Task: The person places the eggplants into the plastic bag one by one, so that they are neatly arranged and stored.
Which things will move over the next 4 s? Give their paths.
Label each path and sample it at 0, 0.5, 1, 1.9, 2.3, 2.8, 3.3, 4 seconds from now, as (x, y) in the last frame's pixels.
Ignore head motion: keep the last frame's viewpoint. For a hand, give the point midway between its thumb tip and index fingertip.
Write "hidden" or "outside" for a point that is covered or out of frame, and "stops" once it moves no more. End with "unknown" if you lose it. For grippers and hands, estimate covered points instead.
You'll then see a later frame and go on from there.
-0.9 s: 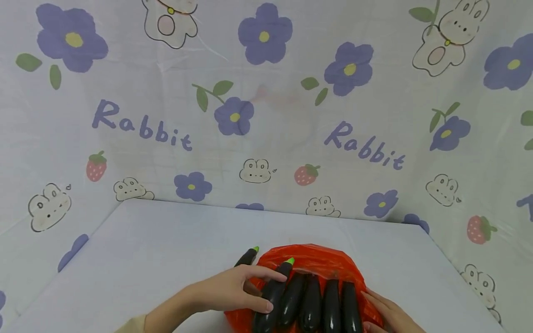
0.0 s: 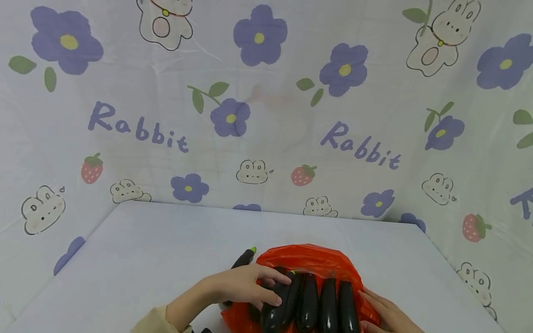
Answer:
dark eggplant with green stem: (277, 302) (279, 291) (284, 290) (304, 293) stops
left hand: (288, 280) (289, 270) (290, 268) (305, 272) (307, 274) (284, 264) (241, 253) (231, 253)

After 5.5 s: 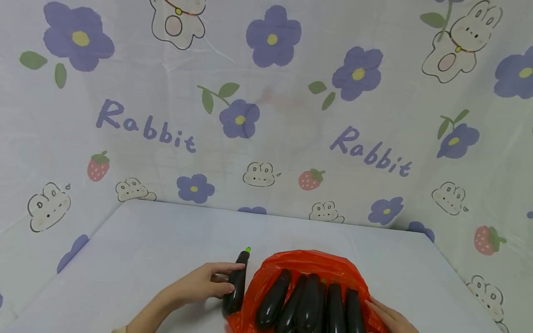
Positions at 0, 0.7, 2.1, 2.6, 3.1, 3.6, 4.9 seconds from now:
dark eggplant with green stem: (236, 282) (235, 284) (235, 284) (236, 284) (236, 269) (238, 263) (254, 288)
left hand: (248, 265) (247, 267) (248, 269) (249, 269) (247, 256) (247, 249) (260, 271)

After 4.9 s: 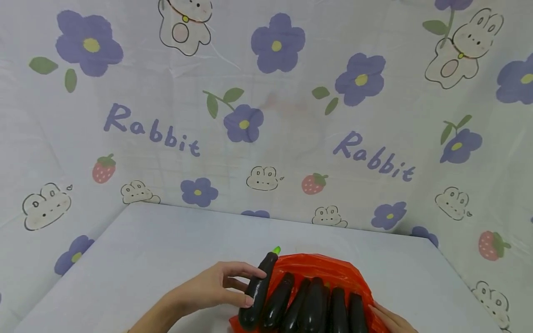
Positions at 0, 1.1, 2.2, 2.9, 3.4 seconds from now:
dark eggplant with green stem: (258, 290) (277, 303) (291, 303) stops
left hand: (264, 275) (283, 289) (296, 286) (283, 279) unknown

